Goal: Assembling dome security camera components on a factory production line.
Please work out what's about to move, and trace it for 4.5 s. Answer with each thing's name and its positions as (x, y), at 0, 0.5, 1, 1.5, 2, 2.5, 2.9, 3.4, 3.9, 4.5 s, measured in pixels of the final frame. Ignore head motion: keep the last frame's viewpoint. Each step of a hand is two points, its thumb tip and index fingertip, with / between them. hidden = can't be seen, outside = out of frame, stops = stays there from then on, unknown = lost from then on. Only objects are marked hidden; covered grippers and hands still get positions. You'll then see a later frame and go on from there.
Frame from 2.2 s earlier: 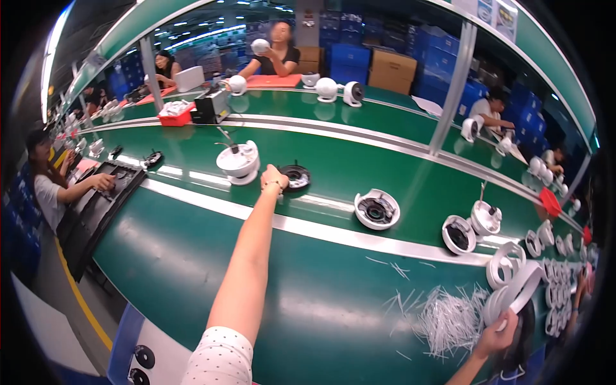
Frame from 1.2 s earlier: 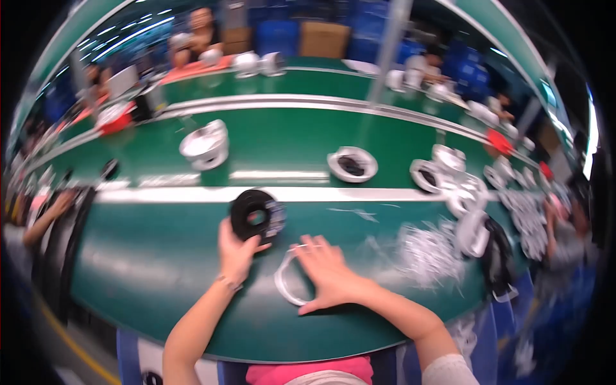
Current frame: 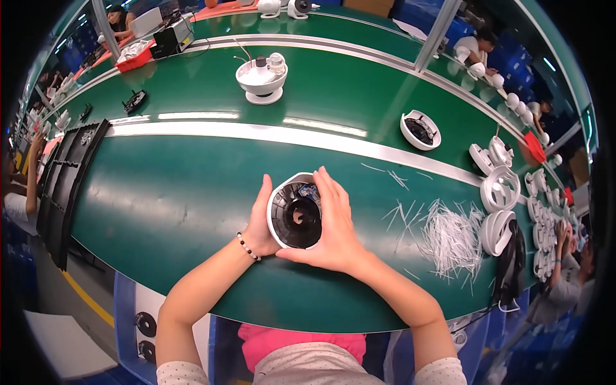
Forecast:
black round camera plate with circuit board: (298, 216) (303, 216) (295, 197) (377, 114) (407, 127) stops
white plastic housing ring: (297, 213) (301, 214) (298, 194) (381, 115) (410, 131) stops
black round camera plate with circuit board: (147, 352) (147, 352) (147, 352) (147, 352) (147, 352) (147, 352) (147, 352) (147, 352) (116, 350) (86, 369)
black round camera plate with circuit board: (146, 324) (146, 324) (146, 324) (146, 324) (146, 324) (146, 324) (146, 324) (146, 324) (149, 325) (115, 329)
white plastic housing ring: hidden hidden hidden (498, 229) (497, 231) (497, 232) (401, 189) (292, 236) (285, 236) (297, 234)
left hand: (265, 173)/(315, 182) (273, 174)/(319, 189) (258, 165)/(298, 174) (250, 163)/(283, 169) (259, 168)/(289, 176) (176, 206)/(183, 184) (163, 352)/(165, 349) (156, 369)/(160, 364) (146, 336)/(145, 327) (118, 349)/(115, 338)
right hand: (285, 252)/(318, 174) (292, 255)/(319, 175) (308, 232)/(300, 215) (370, 132)/(368, 127) (503, 218)/(508, 221) (509, 227)/(511, 226) (393, 227)/(392, 223) (303, 274)/(289, 270) (290, 275)/(278, 270) (309, 276)/(297, 262)

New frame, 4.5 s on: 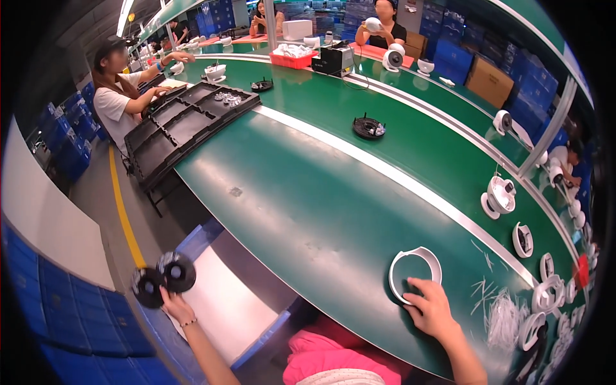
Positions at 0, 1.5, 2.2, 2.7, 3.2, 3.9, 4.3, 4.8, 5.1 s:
black round camera plate with circuit board: (149, 288) (338, 205) stops
black round camera plate with circuit board: (177, 272) (440, 209) (427, 228) (427, 229) (428, 239) (430, 245) (463, 252) (498, 238) (506, 228)
white plastic housing ring: (415, 275) (457, 213) (439, 220) (428, 228) (426, 240) (429, 243) (462, 254) (499, 238) (506, 228)
left hand: (159, 287)/(163, 278) (431, 222)/(436, 220) (415, 201)/(436, 209) (416, 204)/(435, 209) (419, 215)/(439, 218) (430, 227)/(444, 222) (465, 223)/(467, 244) (499, 222)/(500, 230) (508, 216)/(499, 213)
right hand: (407, 309)/(410, 294) (448, 231)/(481, 198) (423, 244)/(464, 204) (414, 254)/(455, 207) (421, 269)/(450, 211) (416, 266)/(459, 221) (473, 276)/(488, 257) (533, 322)/(543, 315) (522, 334)/(522, 335)

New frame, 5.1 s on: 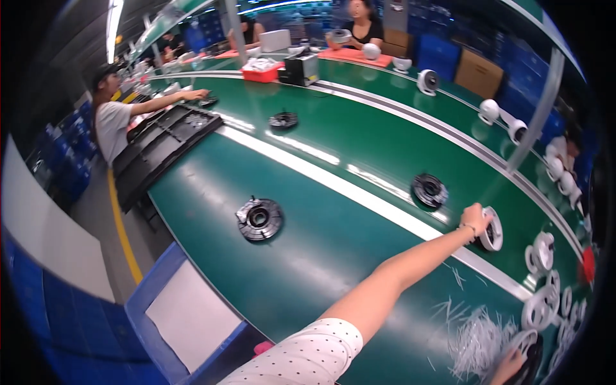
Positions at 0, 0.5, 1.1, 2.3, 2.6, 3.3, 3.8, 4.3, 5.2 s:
black round camera plate with circuit board: (490, 229) (500, 236) (500, 236) (500, 236) (500, 236) (500, 236) (500, 236) hidden hidden
white plastic housing ring: (490, 229) (500, 237) (500, 237) (500, 237) (500, 237) (500, 237) (500, 237) hidden hidden
black round camera plate with circuit board: (429, 191) (448, 204) (439, 229) (434, 297) (431, 308) (414, 305) (418, 295) (391, 234) (446, 256)
white plastic housing ring: (521, 346) (534, 319) (415, 316) (459, 310) (453, 305) (414, 305) (419, 297) (418, 234) (507, 259)
left hand: (490, 216)/(479, 213) (439, 191)/(434, 181) (417, 217)/(423, 206) (384, 264)/(415, 268) (405, 253)/(428, 277) (401, 254)/(421, 287) (400, 268)/(417, 277) (403, 237)/(412, 237) (406, 245)/(409, 242)
right hand: (513, 349)/(515, 349) (514, 346)/(518, 345) (382, 339)/(420, 296) (389, 292)/(453, 260) (389, 312)/(456, 268) (373, 331)/(421, 276) (375, 320)/(423, 279) (442, 257)/(438, 235) (520, 240)/(528, 234)

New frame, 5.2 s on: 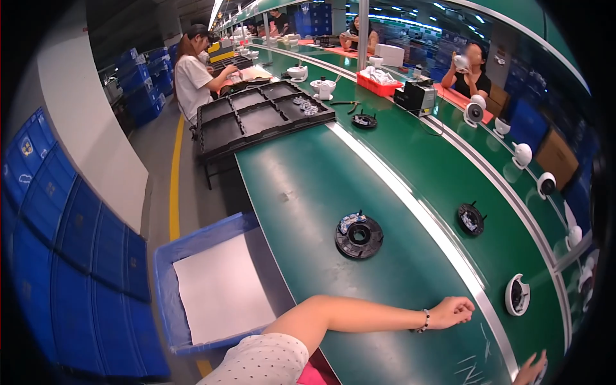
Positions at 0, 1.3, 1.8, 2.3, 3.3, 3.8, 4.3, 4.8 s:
black round camera plate with circuit board: (470, 219) (470, 219) (470, 219) (470, 219) (502, 292) (459, 310) (440, 362) (458, 334)
white plastic housing ring: hidden hidden hidden hidden (436, 383) outside outside (461, 380)
left hand: (470, 314)/(473, 311) (471, 313)/(473, 313) (472, 314)/(473, 316) (477, 313)/(479, 315) (482, 287)/(483, 283) (451, 319)/(451, 311) (438, 344)/(448, 332) (445, 319)/(450, 306)

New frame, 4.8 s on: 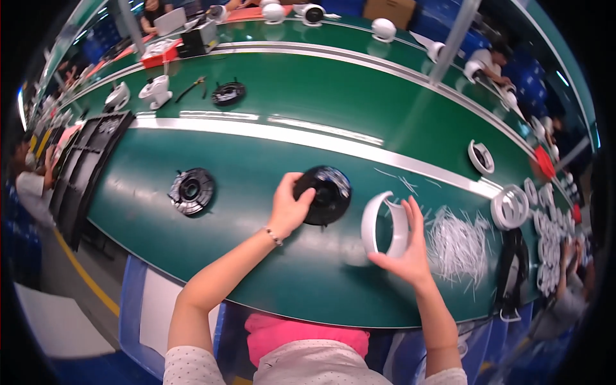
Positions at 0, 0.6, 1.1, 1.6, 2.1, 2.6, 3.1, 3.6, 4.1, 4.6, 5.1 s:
black round camera plate with circuit board: (322, 195) (328, 209) (331, 204) (320, 200) (322, 208) (384, 198) (430, 124) (434, 119) stops
white plastic housing ring: (385, 229) (329, 212) (337, 207) (357, 192) (321, 209) (369, 197) (431, 125) stops
black round camera plate with circuit board: (228, 93) (228, 93) (228, 93) (228, 93) (228, 93) (228, 93) (228, 93) (297, 105) (303, 127) (313, 176) (298, 189)
white plastic housing ring: hidden hidden hidden hidden hidden (523, 212) (514, 209) (466, 193) (328, 244) (330, 187) (275, 193)
left hand: (315, 192)/(310, 178) (309, 185)/(329, 187) (307, 179)/(340, 185) (298, 181)/(334, 182) (290, 172)/(338, 183) (338, 177)/(361, 173) (394, 112)/(393, 121) (296, 95)/(287, 85) (293, 131)/(289, 121) (311, 202)/(299, 157) (283, 169)/(307, 170)
right hand: (371, 256)/(411, 200) (319, 247)/(361, 178) (324, 248)/(367, 170) (351, 230)/(381, 157) (317, 250)/(344, 171) (332, 232)/(383, 168) (524, 217)/(535, 215) (485, 196)/(486, 195) (319, 285)/(330, 213) (333, 202)/(371, 165) (288, 235)/(335, 158)

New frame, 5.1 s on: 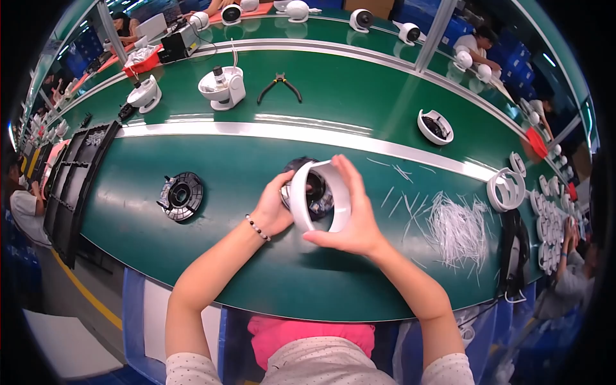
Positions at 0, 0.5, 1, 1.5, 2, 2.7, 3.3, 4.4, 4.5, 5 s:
black round camera plate with circuit board: (308, 189) (312, 188) (291, 181) (269, 180) (274, 185) (286, 183) (391, 87) (304, 48) stops
white plastic housing ring: (321, 198) (328, 183) (285, 170) (252, 169) (280, 181) (294, 184) (390, 85) (303, 50) stops
black and yellow cutting pliers: (279, 85) (279, 85) (279, 85) (279, 85) (279, 85) (279, 85) (279, 85) (309, 73) (242, 87) (256, 188)
left hand: (291, 171)/(314, 170) (298, 196)/(319, 178) (270, 161)/(305, 162) (244, 155)/(292, 161) (238, 172)/(271, 156) (241, 165)/(264, 158) (237, 162)/(256, 160) (132, 202)/(165, 189) unknown
right hand: (310, 234)/(345, 157) (314, 205)/(353, 157) (276, 217)/(326, 153) (265, 221)/(299, 150) (247, 221)/(284, 156) (300, 212)/(287, 197) (400, 131)/(394, 113) (366, 109)/(366, 98) (313, 138)/(311, 117) (277, 215)/(268, 192)

